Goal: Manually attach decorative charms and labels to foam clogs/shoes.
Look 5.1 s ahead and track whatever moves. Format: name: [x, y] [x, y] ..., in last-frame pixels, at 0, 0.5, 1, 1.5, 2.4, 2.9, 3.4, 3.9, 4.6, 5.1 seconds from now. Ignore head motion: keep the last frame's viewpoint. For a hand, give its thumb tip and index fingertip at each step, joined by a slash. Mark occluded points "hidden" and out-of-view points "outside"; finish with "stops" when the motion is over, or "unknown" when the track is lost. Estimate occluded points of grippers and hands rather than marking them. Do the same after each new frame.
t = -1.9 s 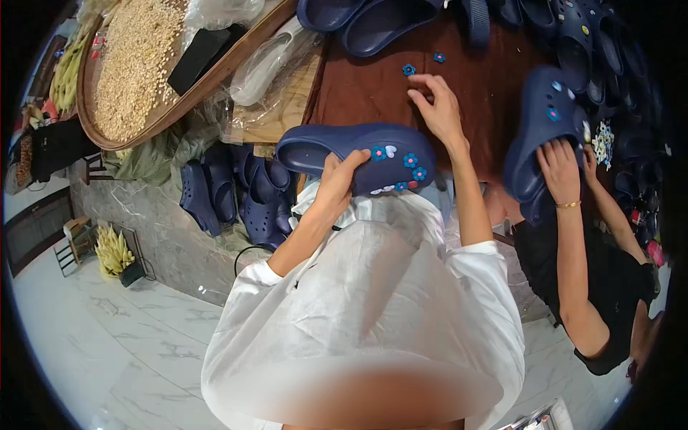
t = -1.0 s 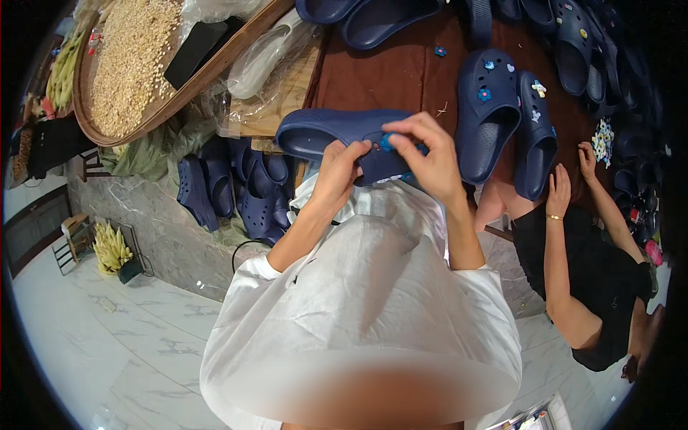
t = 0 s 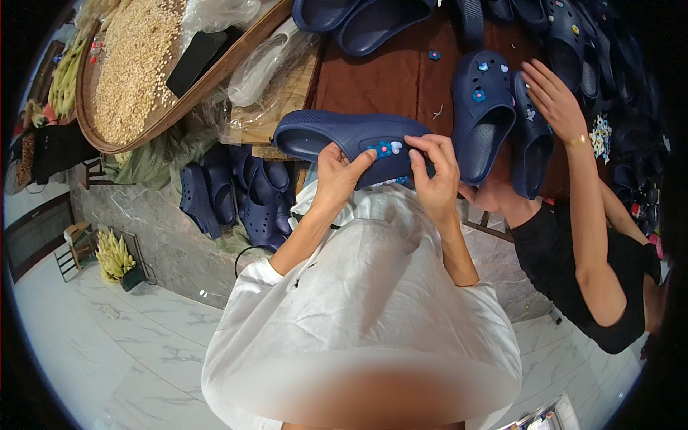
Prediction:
navy clog with several flower charms: [355, 145] [356, 143] [355, 142] [357, 143] [419, 112] [486, 88] [521, 33] [513, 21] stops
blue flower charm: [372, 153] [372, 155] [372, 157] [416, 98] [414, 57] stops
left hand: [374, 151]/[369, 136] [367, 151]/[366, 141] [356, 142]/[365, 144] [361, 138]/[369, 136] [383, 112]/[384, 96] [451, 69]/[460, 67] [321, 125]/[317, 110] [323, 138]/[322, 124] [320, 143]/[322, 129] [274, 168]/[255, 162]
right hand: [414, 153]/[410, 140] [378, 165]/[380, 145] [378, 165]/[381, 152] [413, 101]/[420, 96] [406, 180]/[417, 134] [411, 135]/[448, 107] [522, 55]/[522, 48] [516, 31]/[523, 37] [417, 144]/[414, 133] [406, 142]/[403, 133]

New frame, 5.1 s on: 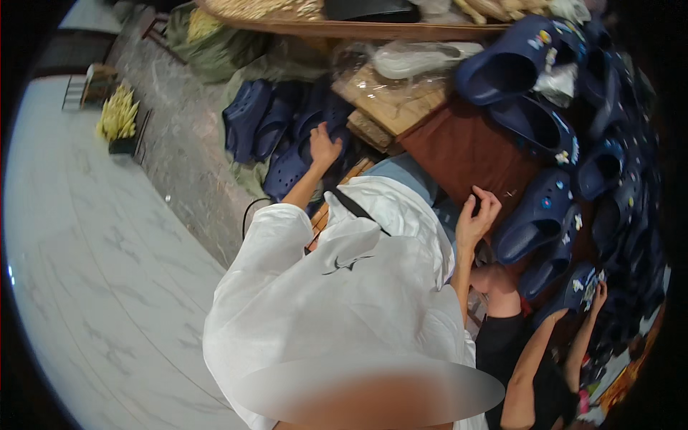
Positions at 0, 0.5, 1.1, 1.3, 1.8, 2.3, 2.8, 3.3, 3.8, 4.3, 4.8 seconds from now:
plain navy clog: hidden [317, 124] [309, 127] [281, 127] [363, 129] [437, 155] [443, 142] [463, 151] stops
navy clog with heart charm: [534, 215] [534, 215] [534, 215] [534, 215] [534, 215] [534, 215] [541, 209] [524, 203] [497, 207] [496, 206] [502, 210]
blue flower charm: [522, 142] [522, 142] [522, 142] [518, 146] [510, 155] [491, 186] [492, 184] [492, 184] hidden hidden hidden
blue flower charm: [546, 202] [546, 202] [546, 202] [546, 202] [546, 202] [546, 202] [546, 202] [524, 200] [512, 196] [499, 191] [485, 187]
small blue and white charm: [559, 183] [559, 183] [559, 183] [559, 183] [559, 183] [559, 183] [559, 183] [545, 182] [531, 178] stops
lavender heart charm: [569, 194] [569, 194] [569, 194] [569, 194] [569, 194] [569, 194] [569, 194] [557, 192] [543, 187] stops
left hand: [336, 140]/[323, 123] [336, 129]/[319, 109] [292, 129]/[288, 116] [261, 139]/[257, 125] [337, 131]/[343, 100] [417, 142]/[438, 128] [422, 130]/[446, 111] [462, 176]/[483, 169] [501, 199]/[495, 174] [498, 192]/[501, 184] [480, 177]/[481, 181]
right hand: [472, 197]/[475, 189] [468, 198]/[471, 193] [510, 154]/[533, 159] [504, 139]/[528, 149] [501, 151]/[509, 148] [480, 197]/[496, 188] [513, 219]/[533, 222] [490, 216]/[503, 216] [523, 217]/[524, 220] [524, 207]/[520, 212] [539, 218]/[537, 216]

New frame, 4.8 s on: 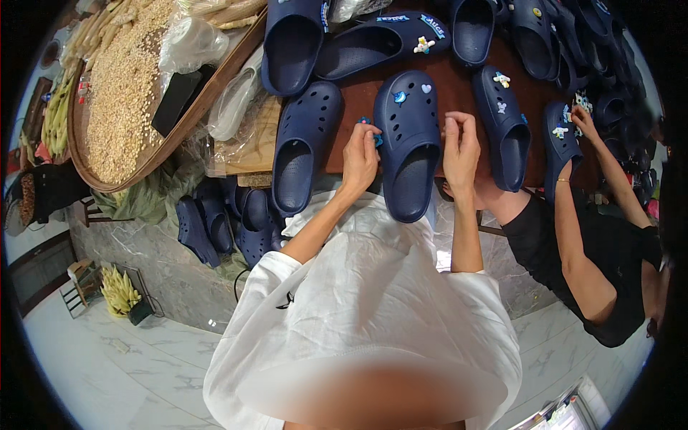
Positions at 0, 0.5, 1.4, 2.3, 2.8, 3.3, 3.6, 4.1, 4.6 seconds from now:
blue flower charm: [377, 140] hidden hidden hidden hidden hidden hidden hidden [361, 116]
small blue and white charm: [400, 97] [400, 97] [399, 92] hidden hidden hidden [350, 98] stops
left hand: [370, 134]/[376, 135] [355, 135]/[355, 128] [407, 97]/[388, 79] [401, 90]/[396, 90] [380, 94]/[382, 90] [357, 130]/[362, 118] [356, 121]/[359, 110] [360, 135]/[365, 108] [295, 149]/[296, 130]
right hand: [449, 120]/[448, 118] [367, 126]/[366, 117] [417, 85]/[432, 78] [432, 84]/[432, 77] [438, 88]/[437, 78] [367, 111]/[359, 98] [392, 110]/[388, 97] [434, 156]/[439, 141] [431, 132]/[434, 120]

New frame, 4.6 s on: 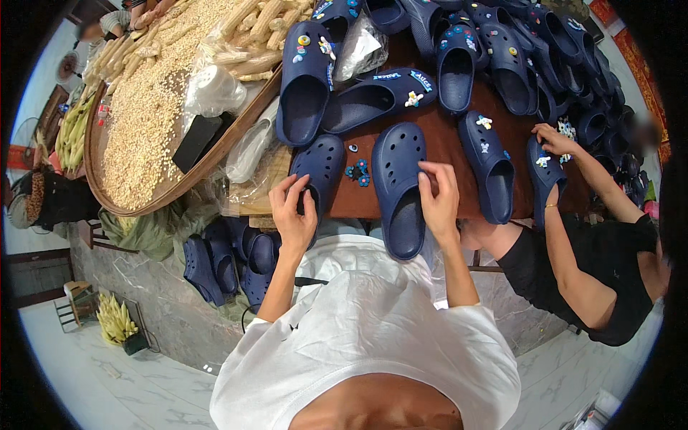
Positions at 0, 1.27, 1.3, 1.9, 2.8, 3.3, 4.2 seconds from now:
plain navy clog: [315, 181] [218, 248] [220, 250] [239, 251] stops
navy clog with heart charm: [401, 189] [400, 190] [399, 190] [403, 189] [288, 204] [207, 259] [216, 244]
left hand: [303, 194]/[305, 177] [213, 267]/[205, 254] [213, 271]/[205, 260] [240, 258]/[229, 252] [285, 236]/[271, 212] [203, 280]/[194, 271] [211, 262]/[202, 253]
right hand: [422, 176]/[424, 165] [425, 185]/[428, 157] [425, 185]/[428, 156] [433, 188]/[433, 161] [325, 216]/[323, 186] [358, 194]/[354, 185] [376, 168]/[376, 163]

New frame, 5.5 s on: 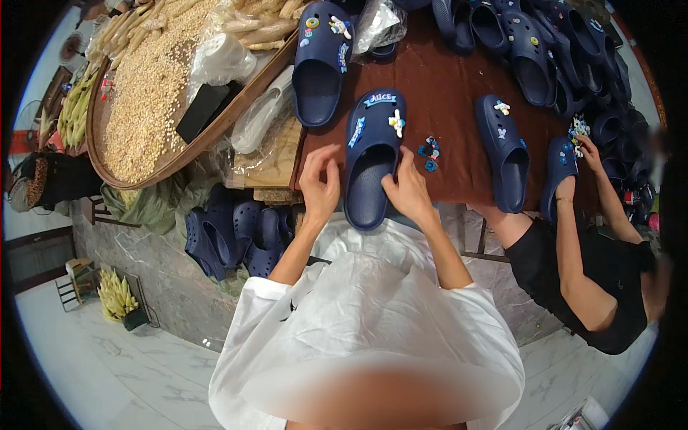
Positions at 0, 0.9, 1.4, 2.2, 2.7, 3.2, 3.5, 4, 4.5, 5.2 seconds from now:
navy clog with two Alice labels: [373, 157] [366, 167] [369, 168] [369, 168] [370, 167] [368, 167] [365, 167] [369, 165] [358, 170] [203, 243]
blue Alice label: [356, 132] [351, 135] [337, 137] [383, 140] [415, 137] [425, 142] [430, 144] stops
blue Alice label: [380, 100] [380, 100] [380, 100] [380, 100] [380, 100] [380, 100] [367, 111] [411, 114] [422, 124] [422, 124]
white cartoon dog charm: [397, 123] [393, 127] [428, 140] [440, 137] stops
left hand: [331, 160]/[336, 149] [355, 142]/[341, 132] [332, 142]/[333, 136] [391, 148]/[383, 128] [392, 156]/[386, 138] [384, 165]/[378, 145] [385, 165]/[377, 144] [383, 164]/[377, 142] [350, 164]/[356, 147] [193, 260]/[186, 247]
right hand: [389, 173]/[406, 146] [387, 132]/[400, 129] [433, 141]/[432, 135] [438, 128]/[434, 123] [419, 132]/[418, 133] [392, 115]/[394, 105] [370, 116]/[372, 103] [408, 116]/[415, 112] [402, 147]/[402, 140] [392, 158]/[391, 152]

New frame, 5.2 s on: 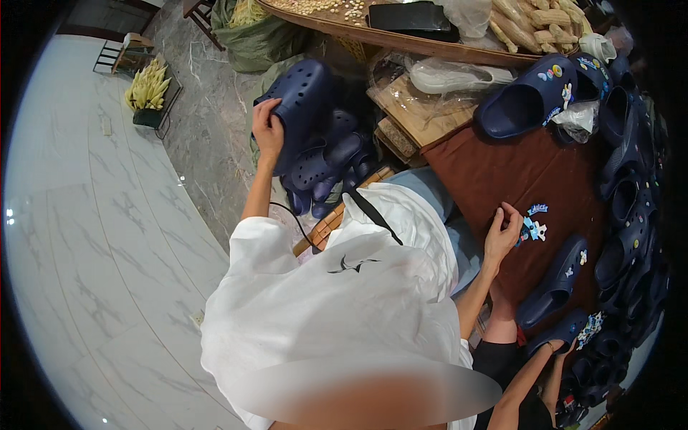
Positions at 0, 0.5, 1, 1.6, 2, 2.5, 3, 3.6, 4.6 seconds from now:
navy clog with two Alice labels: [292, 111] [277, 104] [286, 97] [294, 105] stops
navy clog with round charms and dog charm: [527, 98] [527, 98] [532, 101] [519, 166] [499, 199] [498, 199] [500, 198] [504, 205] [504, 205]
blue Alice label: [551, 116] [551, 116] [551, 116] [536, 182] [514, 209] [518, 202] [520, 206] [527, 223] [527, 223]
left hand: [271, 116]/[277, 100] [258, 113]/[255, 100] [262, 109]/[259, 91] [460, 180]/[482, 184] [492, 169]/[501, 158] [513, 178]/[499, 157] [515, 171]/[496, 159] [510, 162]/[504, 158] [514, 179]/[512, 171]
right hand: [502, 209]/[504, 205] [497, 208]/[501, 203] [518, 132]/[532, 134] [508, 196]/[513, 197] [486, 227]/[495, 229] [514, 202]/[514, 212] [520, 209]/[520, 213] [541, 226]/[539, 225] [536, 223]/[541, 222]

